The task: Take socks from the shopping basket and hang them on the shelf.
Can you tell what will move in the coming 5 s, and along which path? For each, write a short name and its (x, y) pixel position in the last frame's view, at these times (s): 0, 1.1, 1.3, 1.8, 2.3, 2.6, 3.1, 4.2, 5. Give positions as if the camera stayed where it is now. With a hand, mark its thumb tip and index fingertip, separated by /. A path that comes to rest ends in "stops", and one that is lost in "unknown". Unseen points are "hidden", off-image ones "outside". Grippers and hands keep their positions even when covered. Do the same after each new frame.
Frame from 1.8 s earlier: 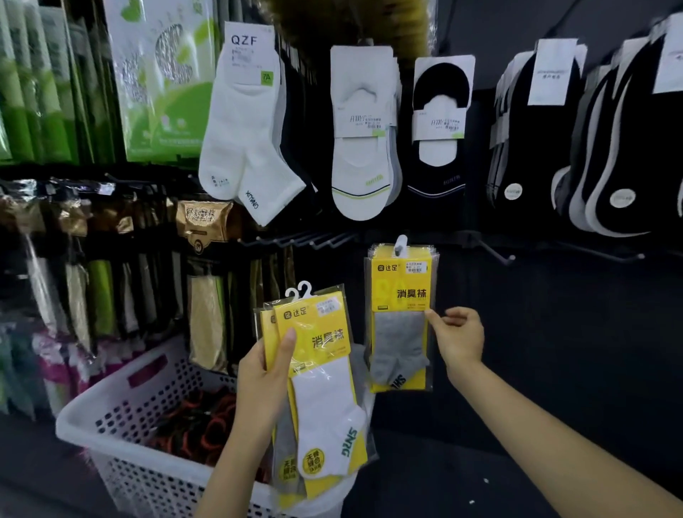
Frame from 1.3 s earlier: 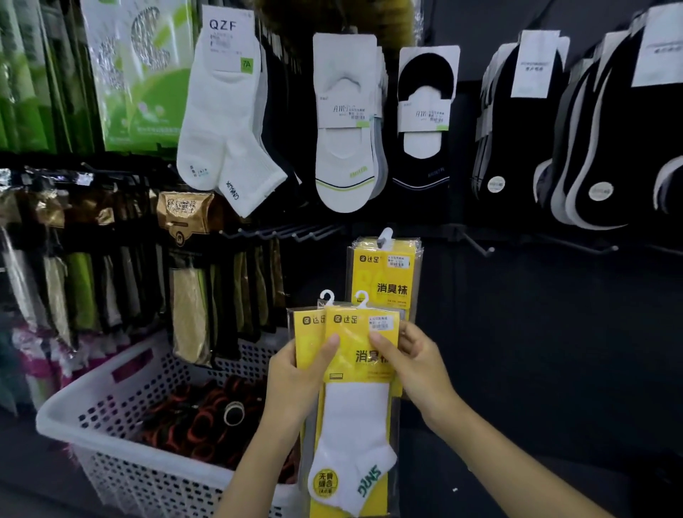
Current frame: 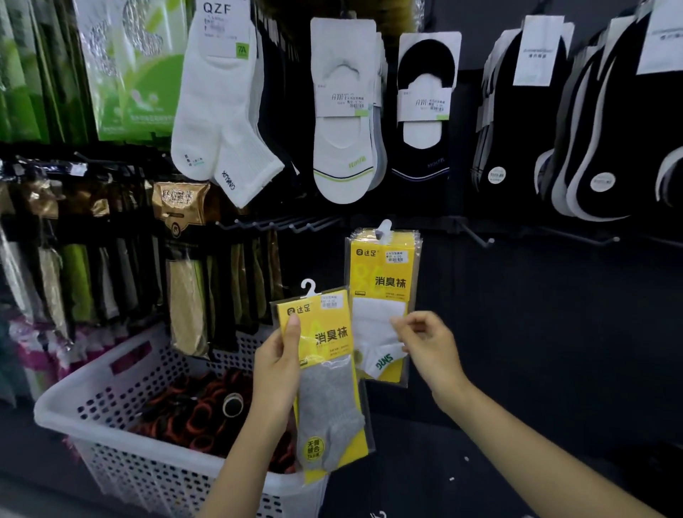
plain grey sock pack: (324, 382) (379, 318) (375, 328) (375, 328) (375, 328) (375, 328) (375, 328) (375, 328) hidden
grey sock pack with dark logo: hidden hidden hidden outside outside outside outside (439, 409) (382, 337)
black sock pack: hidden hidden hidden hidden outside outside outside (388, 441) (269, 359)
left hand: (296, 317)/(321, 322) (351, 364)/(349, 342) (374, 424)/(361, 402) outside outside outside outside (421, 408)/(404, 393) (251, 319)/(244, 355)
right hand: (392, 318)/(399, 323) (401, 321)/(400, 323) (434, 408)/(434, 403) outside outside outside outside (461, 379)/(459, 359) (393, 278)/(390, 274)

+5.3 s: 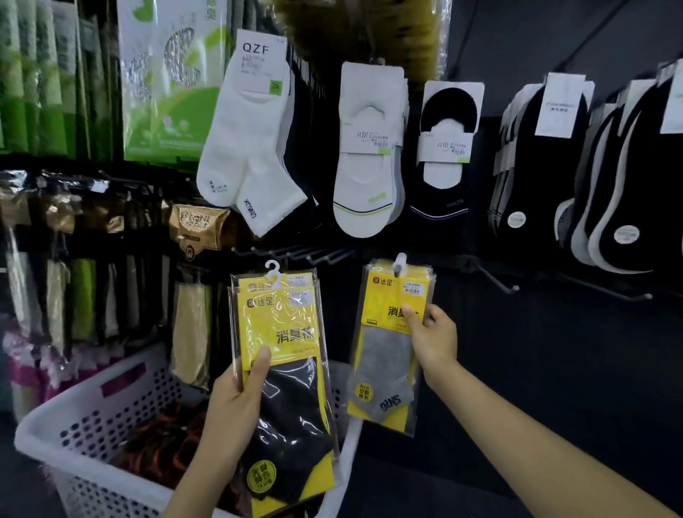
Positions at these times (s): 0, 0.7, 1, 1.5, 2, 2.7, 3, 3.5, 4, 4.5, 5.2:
grey sock pack with dark logo: (390, 347) (405, 307) (405, 307) hidden hidden hidden hidden hidden hidden hidden hidden
black sock pack: (286, 397) (342, 438) (384, 443) (403, 371) (397, 334) (392, 304) hidden hidden hidden hidden hidden
black sock pack: hidden (312, 341) (325, 382) (286, 381) (309, 389) (414, 393) (396, 370) (383, 346) stops
left hand: (266, 350)/(252, 395) (338, 381)/(335, 372) (343, 376)/(346, 377) (276, 351)/(281, 379) (299, 356)/(308, 376) (403, 391)/(383, 355) (382, 389)/(363, 352) (391, 483)/(372, 450) outside outside outside
right hand: (406, 304)/(405, 307) (378, 363)/(375, 359) (414, 362)/(408, 349) (416, 298)/(411, 289) (433, 329)/(440, 331) (443, 349)/(438, 347) (420, 324)/(417, 328) (459, 450)/(463, 440) outside outside outside

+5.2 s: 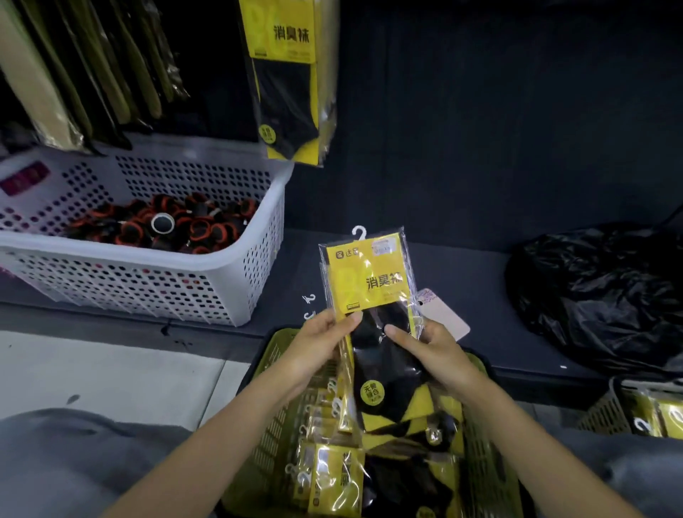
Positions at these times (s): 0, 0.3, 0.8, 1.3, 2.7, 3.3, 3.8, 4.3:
black sock pack: (379, 331) (363, 250) (306, 142) (266, 81) hidden hidden hidden hidden
black sock pack with red logo: hidden (322, 259) (219, 145) (138, 97) (277, 96) (286, 86) (276, 58) (271, 99)
white sock pack with green logo: hidden hidden hidden (69, 44) (164, 124) (156, 120) (220, 140) (166, 110)
left hand: (362, 314)/(365, 313) (353, 236)/(354, 217) (189, 66)/(219, 69) outside/(107, 8) (78, 6)/(128, 82) (77, 5)/(117, 67) (157, 32)/(202, 84) (101, 16)/(138, 62)
right hand: (387, 329)/(381, 323) (406, 193)/(415, 175) (342, 53)/(349, 40) outside outside (316, 53)/(329, 60) (279, 30)/(313, 21) outside

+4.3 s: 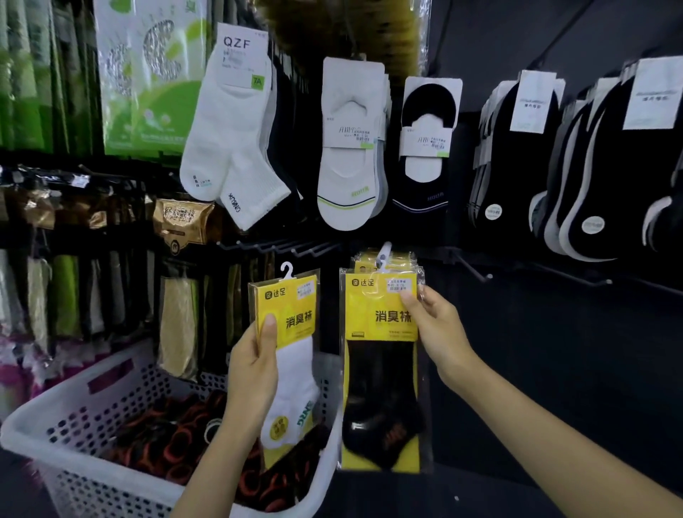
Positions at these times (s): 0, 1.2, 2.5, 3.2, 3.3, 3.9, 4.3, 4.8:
black sock pack with red logo: (382, 368) (359, 437) (378, 333) hidden hidden hidden hidden hidden
white sock pack with green logo: (288, 368) (318, 338) (296, 386) (383, 366) (376, 359) (372, 349) stops
left hand: (271, 314)/(285, 341) (347, 346)/(343, 329) (274, 318)/(298, 325) (353, 352)/(341, 321) (353, 359)/(340, 332) outside outside outside
right hand: (403, 290)/(390, 285) (399, 314)/(395, 311) (403, 311)/(417, 310) (395, 303)/(389, 309) (393, 303)/(390, 321) outside outside outside

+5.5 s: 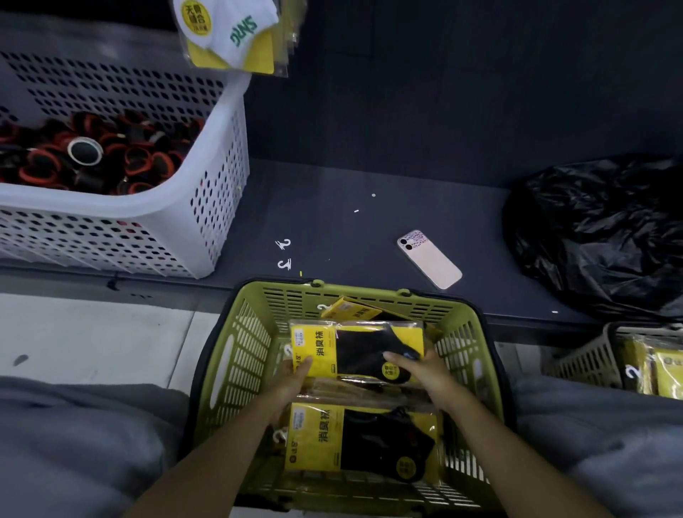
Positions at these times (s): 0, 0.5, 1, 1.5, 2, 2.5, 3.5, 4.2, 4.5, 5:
black sock pack with blue logo: (357, 352) (419, 224) (326, 30) outside outside outside outside hidden hidden hidden
black sock pack with red logo: hidden (354, 260) (263, 115) (150, 10) (135, 41) outside (187, 83) (147, 78) (183, 86) (294, 80)
left hand: (310, 353)/(300, 357) (318, 251)/(258, 264) (312, 90)/(313, 79) outside outside outside outside outside outside outside
right hand: (384, 354)/(397, 351) (460, 248)/(455, 233) (387, 140)/(386, 137) outside outside outside outside outside outside outside

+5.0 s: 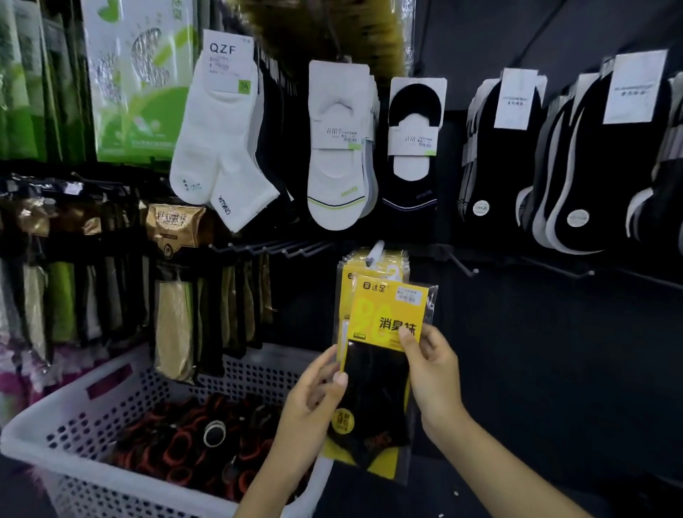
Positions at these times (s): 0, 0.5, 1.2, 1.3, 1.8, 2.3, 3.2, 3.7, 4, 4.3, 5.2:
black sock pack with red logo: (377, 374) (369, 351) (383, 283) stops
black sock pack with red logo: hidden hidden outside outside outside outside (494, 452) (486, 378) (464, 359) (458, 334) (436, 339)
black sock pack with white logo: hidden hidden hidden hidden hidden hidden (422, 436) (370, 371) (378, 380) (397, 388) (492, 384)
bunch of black sock packs: hidden hidden hidden hidden hidden outside (389, 431) (318, 348) (329, 358) (347, 365) (363, 385)
left hand: (353, 374)/(340, 343) (347, 386)/(331, 353) outside outside outside outside (422, 397)/(415, 417) (344, 326)/(355, 332) (351, 334)/(362, 336) (372, 342)/(381, 345) (333, 323)/(340, 347)
right hand: (402, 327)/(397, 321) (385, 324)/(388, 332) outside outside outside outside (520, 415)/(510, 411) (498, 322)/(499, 324) (481, 316)/(485, 326) (478, 338)/(475, 341) (507, 305)/(501, 300)

